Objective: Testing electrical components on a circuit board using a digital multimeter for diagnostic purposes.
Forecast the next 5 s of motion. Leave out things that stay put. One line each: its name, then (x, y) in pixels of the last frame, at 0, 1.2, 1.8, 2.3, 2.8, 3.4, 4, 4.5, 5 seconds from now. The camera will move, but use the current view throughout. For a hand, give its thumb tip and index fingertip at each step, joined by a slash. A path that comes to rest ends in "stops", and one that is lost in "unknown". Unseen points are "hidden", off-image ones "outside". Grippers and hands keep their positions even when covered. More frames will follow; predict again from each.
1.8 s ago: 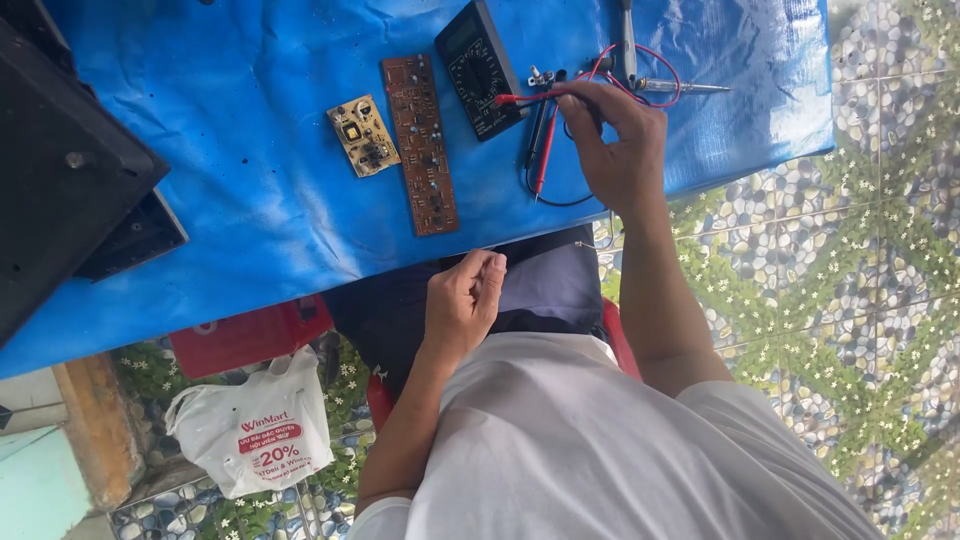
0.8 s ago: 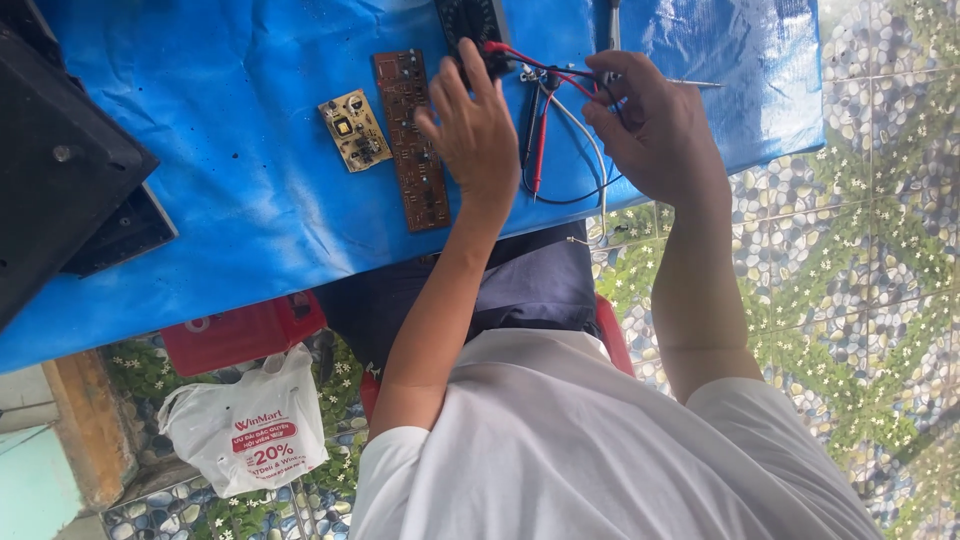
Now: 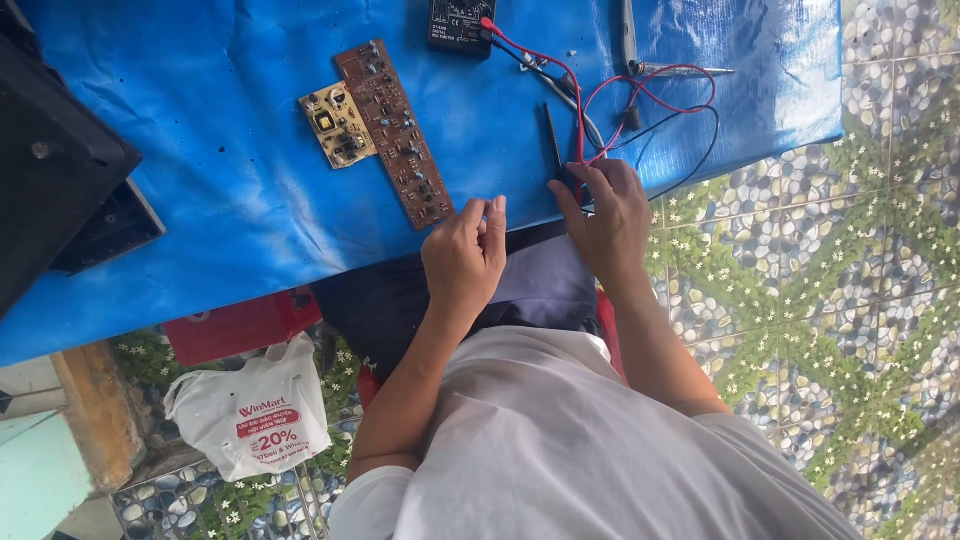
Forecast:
black digital multimeter: (462, 15) (462, 15) (462, 15) (462, 15) (461, 5) outside (461, 37) stops
red test probe: (581, 180) (554, 202) (559, 194) (541, 234) (552, 214) (552, 214) (551, 212) (577, 218) (620, 346)
black test probe: (554, 150) (490, 235) (499, 250) (497, 240) (471, 255) (453, 254) (472, 291) (486, 295) (457, 285)
left hand: (502, 204)/(497, 218) (502, 235)/(509, 242) (506, 240)/(514, 274) (493, 240)/(506, 272) (469, 254)/(483, 280) (454, 255)/(469, 282) (489, 262)/(503, 286) (503, 279)/(509, 290) (471, 281)/(491, 296)
right hand: (560, 179)/(571, 171) (530, 242)/(523, 226) (521, 229)/(518, 219) (522, 211)/(516, 190) unknown

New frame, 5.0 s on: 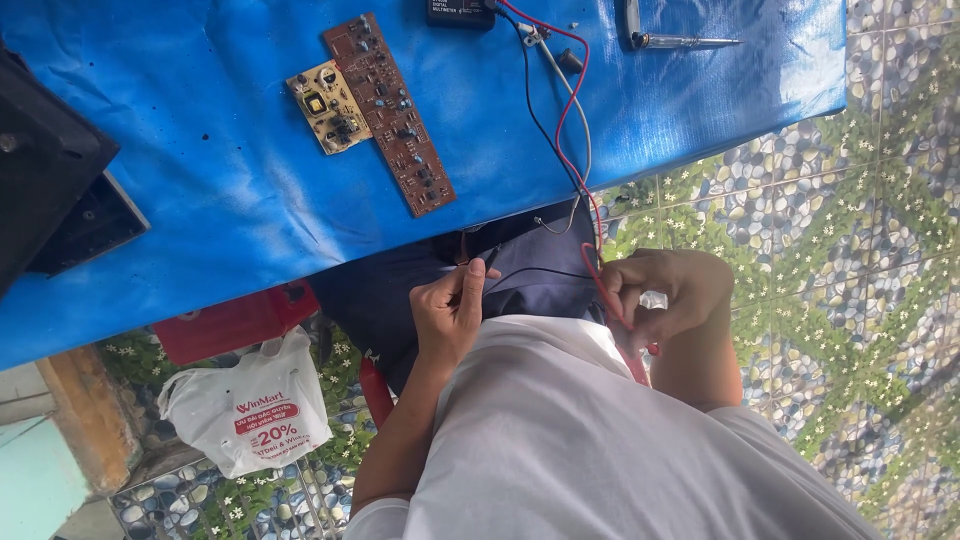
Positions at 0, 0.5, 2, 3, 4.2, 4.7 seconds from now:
red test probe: (633, 327) (551, 262) (531, 298) (492, 237) (497, 224) (494, 223)
black test probe: (463, 270) (442, 291) (491, 297) (397, 273) (410, 253) (400, 255)
left hand: (476, 266)/(497, 280) (427, 276)/(466, 305) (455, 324)/(454, 360) (379, 258)/(421, 275) (403, 235)/(422, 247) (398, 236)/(413, 246)
right hand: (633, 344)/(610, 323) (535, 261)/(522, 265) (523, 288)/(520, 282) (481, 234)/(483, 227) (484, 224)/(490, 219) (482, 224)/(489, 218)

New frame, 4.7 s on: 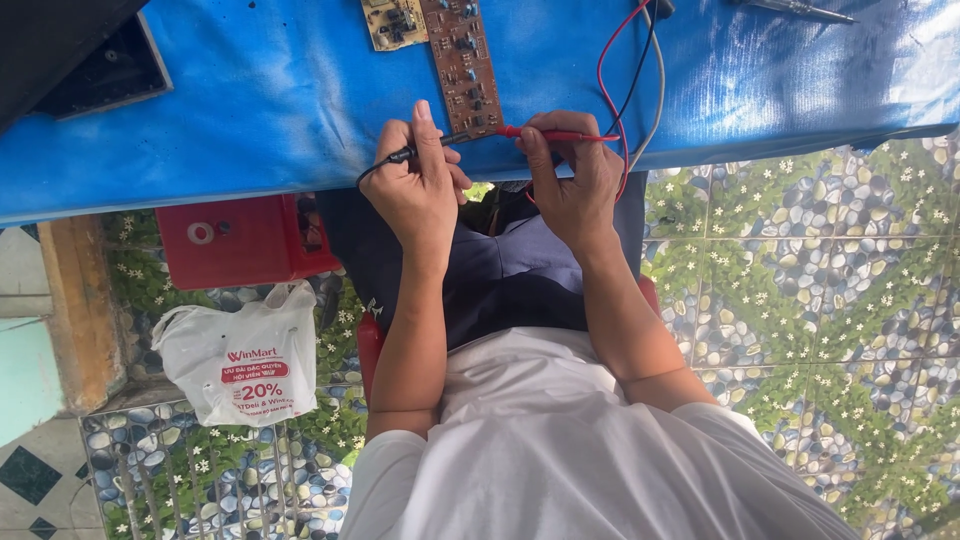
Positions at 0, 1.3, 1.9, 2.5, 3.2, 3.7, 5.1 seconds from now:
red test probe: (543, 133) (544, 163) (527, 176) (507, 232) (547, 167) (551, 53) (551, 74)
black test probe: (427, 147) (432, 172) (419, 186) (436, 259) (422, 184) (409, 57) (419, 86)
left hand: (430, 115)/(444, 144) (430, 134)/(456, 159) (412, 156)/(441, 174) (444, 233)/(465, 256) (430, 153)/(454, 184) (407, 13)/(440, 68) (416, 44)/(448, 88)
right hand: (528, 132)/(538, 127) (529, 156)/(541, 145) (525, 185)/(525, 170) (492, 260)/(498, 234) (535, 170)/(540, 164) (549, 49)/(541, 44) (550, 63)/(538, 67)

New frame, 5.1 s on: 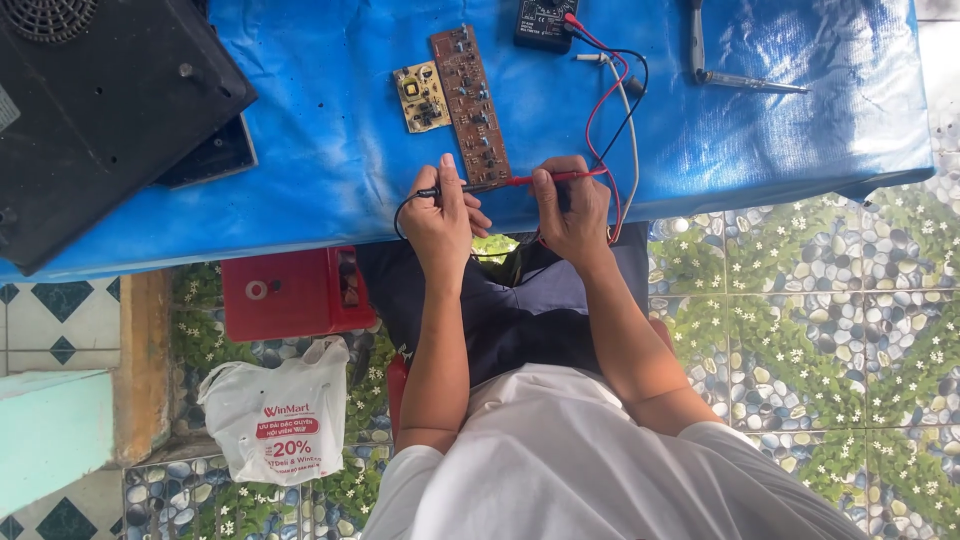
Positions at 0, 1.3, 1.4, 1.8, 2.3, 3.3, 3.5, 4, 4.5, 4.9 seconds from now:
left hand: (444, 162)/(468, 190) (446, 161)/(468, 190) (446, 161)/(468, 190) (442, 164)/(466, 189) (437, 159)/(463, 187) (442, 161)/(466, 184) (441, 160)/(465, 183) (441, 159)/(464, 182) (447, 160)/(471, 183) (465, 158)/(485, 182)
right hand: (544, 169)/(536, 172) (544, 168)/(536, 170) (543, 168)/(536, 170) (548, 166)/(540, 167) (523, 165)/(517, 164) (525, 162)/(517, 163) (522, 161)/(516, 160) (522, 161)/(516, 161) (552, 164)/(546, 162) (553, 165)/(546, 165)

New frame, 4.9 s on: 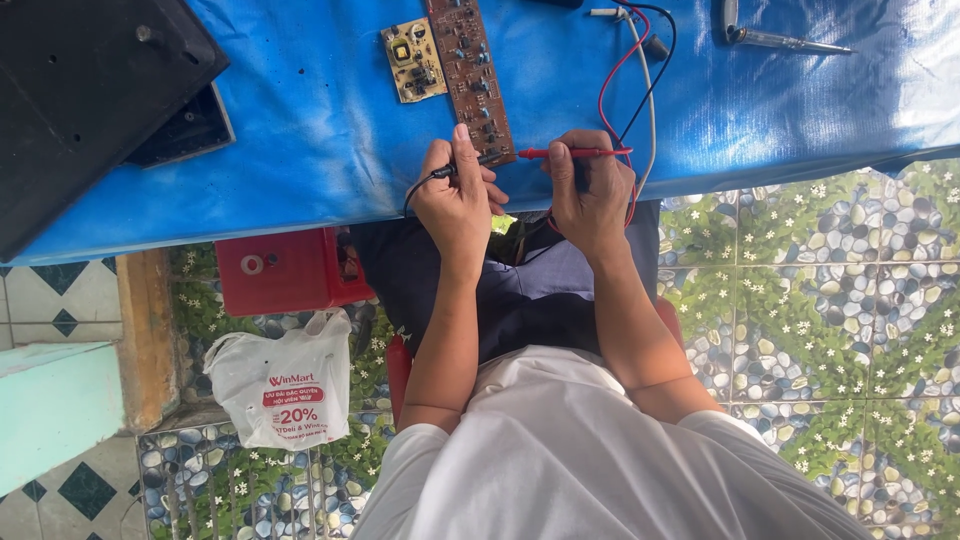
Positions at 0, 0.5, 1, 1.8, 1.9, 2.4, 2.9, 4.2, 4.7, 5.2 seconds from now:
red test probe: (564, 153) (566, 152) (563, 149) (557, 139) (559, 138) (558, 135) (553, 120) (537, 122) (531, 128) (531, 128)
black test probe: (462, 166) (462, 166) (467, 163) (463, 158) (464, 155) (467, 149) (458, 142) (432, 140) stops
left hand: (462, 138)/(485, 163) (461, 139)/(484, 164) (467, 132)/(489, 159) (462, 126)/(486, 158) (464, 123)/(489, 157) (468, 116)/(491, 157) (452, 110)/(481, 144) (425, 108)/(455, 137) (426, 114)/(456, 145) (427, 115)/(456, 146)
right hand: (560, 146)/(552, 145) (560, 144)/(553, 143) (559, 142)/(552, 141) (553, 136)/(545, 132) (550, 134)/(542, 131) (551, 131)/(543, 129) (548, 114)/(537, 112) (527, 118)/(517, 120) (520, 125)/(511, 125) (518, 122)/(511, 123)

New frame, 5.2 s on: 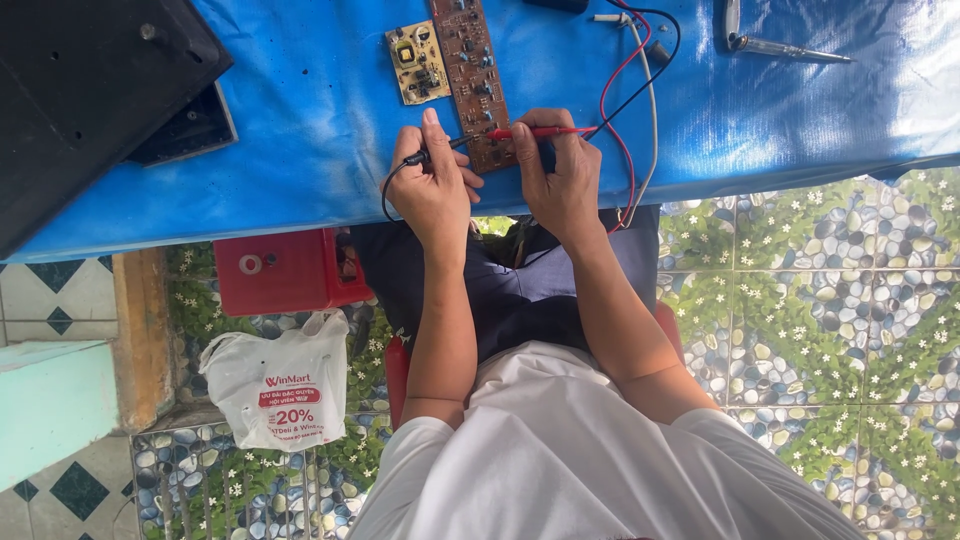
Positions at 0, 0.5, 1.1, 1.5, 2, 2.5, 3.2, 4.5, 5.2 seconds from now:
red test probe: (534, 132) (535, 137) (534, 134) (533, 134) (534, 134) (535, 131) (525, 123) (518, 98) (515, 100)
black test probe: (435, 150) (430, 155) (435, 152) (434, 152) (434, 152) (427, 153) (426, 144) (415, 125) (416, 124)
left hand: (431, 118)/(459, 149) (426, 122)/(455, 151) (429, 121)/(458, 152) (428, 122)/(456, 152) (427, 123)/(455, 149) (422, 124)/(449, 149) (425, 117)/(446, 140) (409, 95)/(441, 128) (414, 93)/(442, 127)
right hand: (521, 126)/(514, 127) (526, 130)/(519, 131) (523, 129)/(515, 129) (525, 129)/(515, 130) (524, 128)/(514, 128) (526, 127)/(521, 126) (510, 121)/(515, 120) (511, 90)/(505, 95) (512, 93)/(505, 98)

